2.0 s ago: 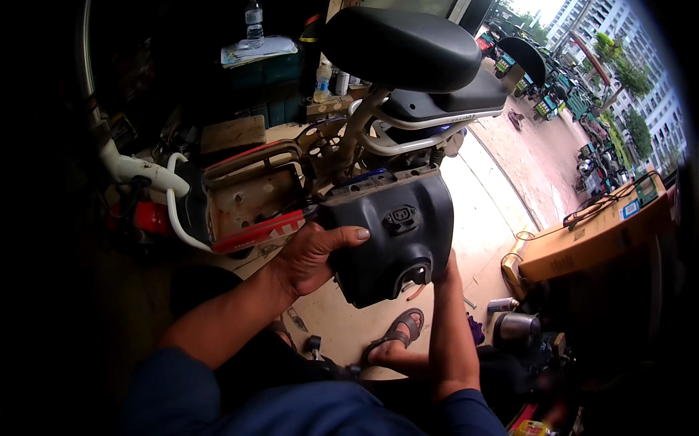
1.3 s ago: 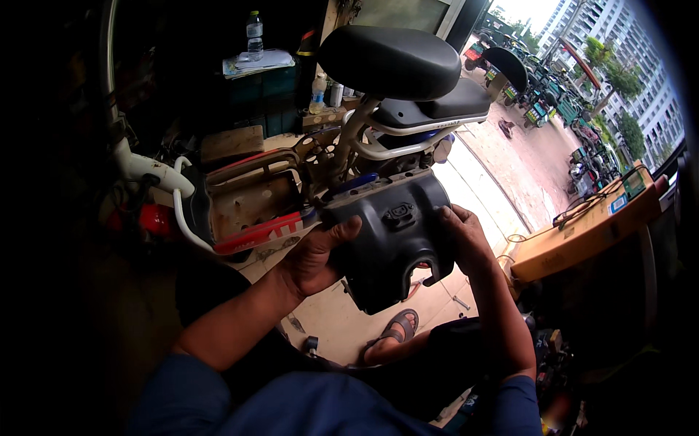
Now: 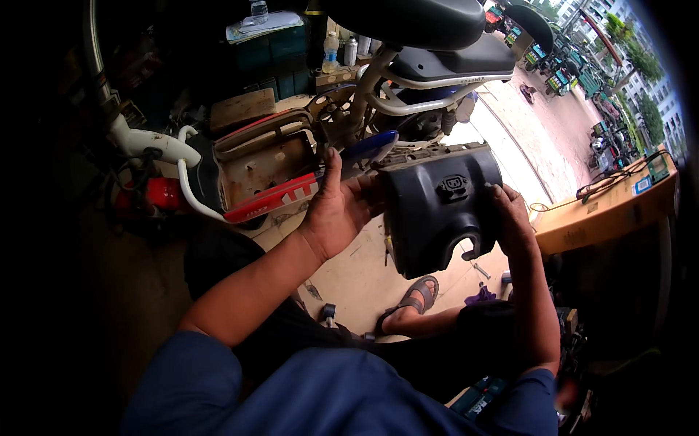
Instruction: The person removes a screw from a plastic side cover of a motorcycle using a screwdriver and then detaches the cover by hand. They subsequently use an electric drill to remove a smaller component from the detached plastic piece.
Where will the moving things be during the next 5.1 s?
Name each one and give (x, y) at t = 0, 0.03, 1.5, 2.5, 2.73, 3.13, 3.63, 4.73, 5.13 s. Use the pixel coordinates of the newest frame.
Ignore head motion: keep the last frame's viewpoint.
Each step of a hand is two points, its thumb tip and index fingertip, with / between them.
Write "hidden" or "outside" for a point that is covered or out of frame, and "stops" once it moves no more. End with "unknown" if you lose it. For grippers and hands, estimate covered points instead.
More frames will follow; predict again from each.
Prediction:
black plastic cover: (441, 209) (449, 207) (407, 239) (351, 222) (354, 224) (363, 222) (361, 224) (360, 191) (362, 182)
black and red cordless drill: hidden hidden hidden (439, 215) (454, 200) (489, 217) (456, 243) (454, 249) (453, 251)
small black charging socket: (453, 185) (461, 184) (405, 252) (362, 228) (367, 228) (375, 222) (373, 222) (371, 198) (371, 199)
left hand: (342, 161)/(381, 179) (348, 166)/(373, 182) (411, 225)/(421, 212) (363, 203)/(360, 208) (365, 206)/(359, 207) (367, 200)/(370, 201) (363, 207)/(369, 204) (365, 188)/(363, 201) (368, 194)/(368, 198)
right hand: (494, 186)/(481, 188) (498, 186)/(486, 188) (451, 228)/(442, 208) (433, 214)/(437, 216) (447, 193)/(451, 199) (475, 222)/(480, 202) (440, 256)/(442, 234) (436, 269)/(439, 249) (434, 271)/(438, 250)

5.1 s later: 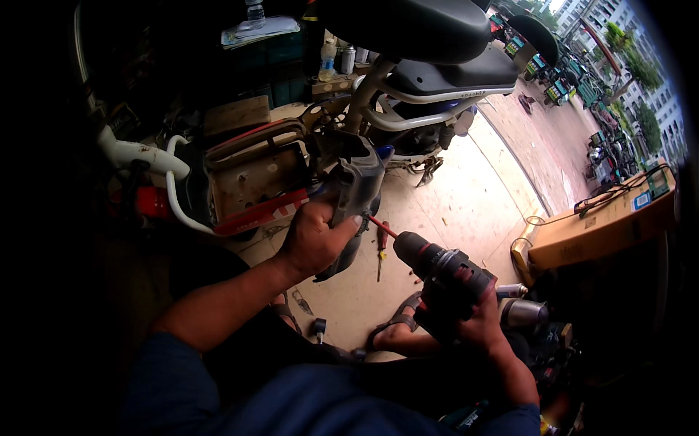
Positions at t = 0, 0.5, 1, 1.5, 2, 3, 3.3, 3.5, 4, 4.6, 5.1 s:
black plastic cover: (354, 205) (354, 214) (353, 216) (354, 217) (358, 218) (360, 211) (362, 205) (360, 207) (359, 207) (356, 226) (357, 231)
black and red cordless drill: (448, 280) (446, 284) (447, 284) (446, 284) (453, 282) (454, 286) (457, 287) (454, 288) (450, 288) (462, 282) (462, 223)
left hand: (359, 218)/(359, 221) (357, 226)/(359, 226) (355, 224)/(352, 234) (354, 224)/(350, 236) (355, 223)/(352, 233) (361, 223)/(358, 227) (364, 224)/(365, 218) (362, 226)/(364, 220) stops
right hand: (427, 301)/(431, 279) (423, 306)/(429, 284) (423, 308)/(429, 284) (426, 304)/(428, 284) (427, 310)/(432, 282) (433, 304)/(435, 281) (434, 309)/(438, 284) (431, 309)/(436, 284) (432, 309)/(434, 284) (440, 300)/(443, 279) (452, 212)/(456, 211)

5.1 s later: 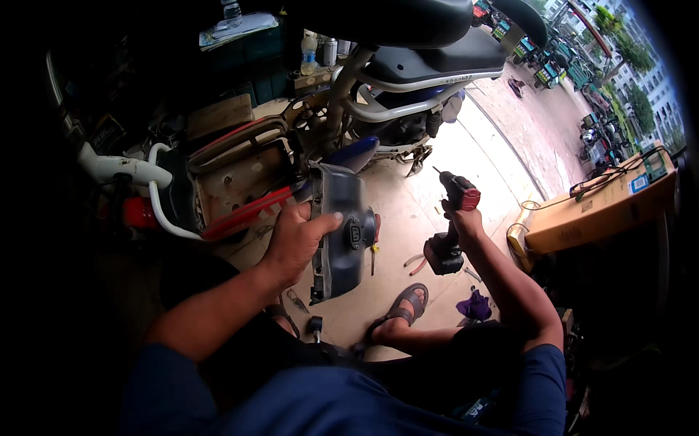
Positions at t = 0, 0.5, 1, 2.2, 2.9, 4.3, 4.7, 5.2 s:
black plastic cover: (341, 232) (338, 227) (337, 233) (360, 241) (361, 258) (374, 292) (366, 286) (368, 283)
black and red cordless drill: (454, 215) (428, 215) (476, 228) stops
small black charging socket: (355, 233) (352, 236) (354, 233) (403, 228) (395, 241) (433, 220) (428, 218) (423, 216)
left hand: (338, 216)/(343, 221) (335, 222)/(342, 228) (338, 218)/(343, 220) (349, 213)/(358, 212) (358, 232)/(368, 229) (380, 295)/(373, 293) (358, 267)/(361, 270) (355, 265)/(359, 266)
right hand: (443, 203)/(448, 202) (423, 219)/(428, 221) (408, 218)/(409, 223) (404, 234)/(410, 226) (395, 246)/(395, 230) (441, 213)/(434, 202) (432, 214)/(427, 201) (425, 214)/(421, 204)

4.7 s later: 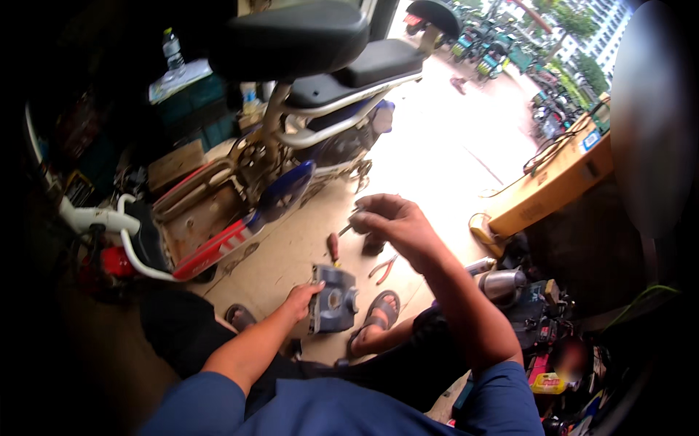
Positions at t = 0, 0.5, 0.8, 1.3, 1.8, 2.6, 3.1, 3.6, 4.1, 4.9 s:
small black charging socket: (359, 220) (356, 220) (350, 221) (350, 222) (359, 221) (352, 233) (355, 237) (367, 222) (367, 226) (382, 236)
left hand: (323, 283)/(328, 286) (321, 282)/(326, 283) (318, 287)/(308, 295) (314, 293)/(302, 294) (330, 231)/(338, 233) (340, 229)/(342, 225) (334, 223)/(334, 221) (287, 252)/(292, 250) (284, 276)/(285, 279) (284, 280)/(284, 284)
right hand: (360, 215)/(358, 206) (355, 217)/(354, 210) (348, 219)/(348, 212) (345, 223)/(347, 215) (360, 230)/(362, 207) (349, 246)/(353, 224) (350, 245)/(352, 225) (363, 231)/(363, 213) (360, 242)/(360, 221) (378, 249)/(379, 226)

